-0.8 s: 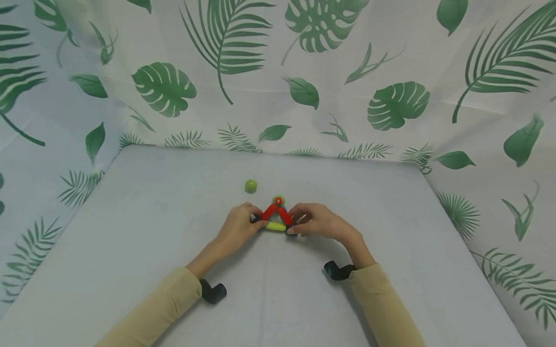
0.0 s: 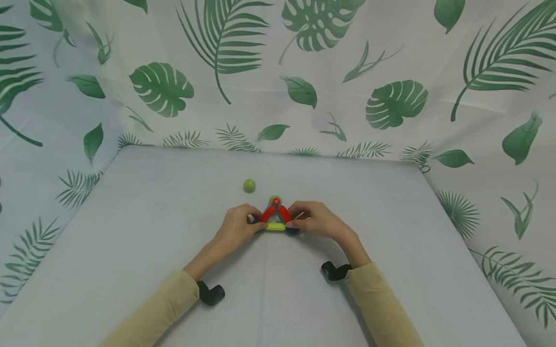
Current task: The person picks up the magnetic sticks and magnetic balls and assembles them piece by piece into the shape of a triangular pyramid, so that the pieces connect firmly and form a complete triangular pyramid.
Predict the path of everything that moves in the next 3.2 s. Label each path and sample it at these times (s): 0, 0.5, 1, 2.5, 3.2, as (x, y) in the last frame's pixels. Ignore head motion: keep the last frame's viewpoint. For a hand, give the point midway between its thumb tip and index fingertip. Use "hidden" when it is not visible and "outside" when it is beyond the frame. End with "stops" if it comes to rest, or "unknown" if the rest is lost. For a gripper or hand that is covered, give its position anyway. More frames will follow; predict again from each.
lime green magnetic ball: (249, 185) (249, 185) (250, 184) (279, 202) (278, 203)
left hand: (274, 221) (260, 193) (262, 182) (291, 204) (282, 207)

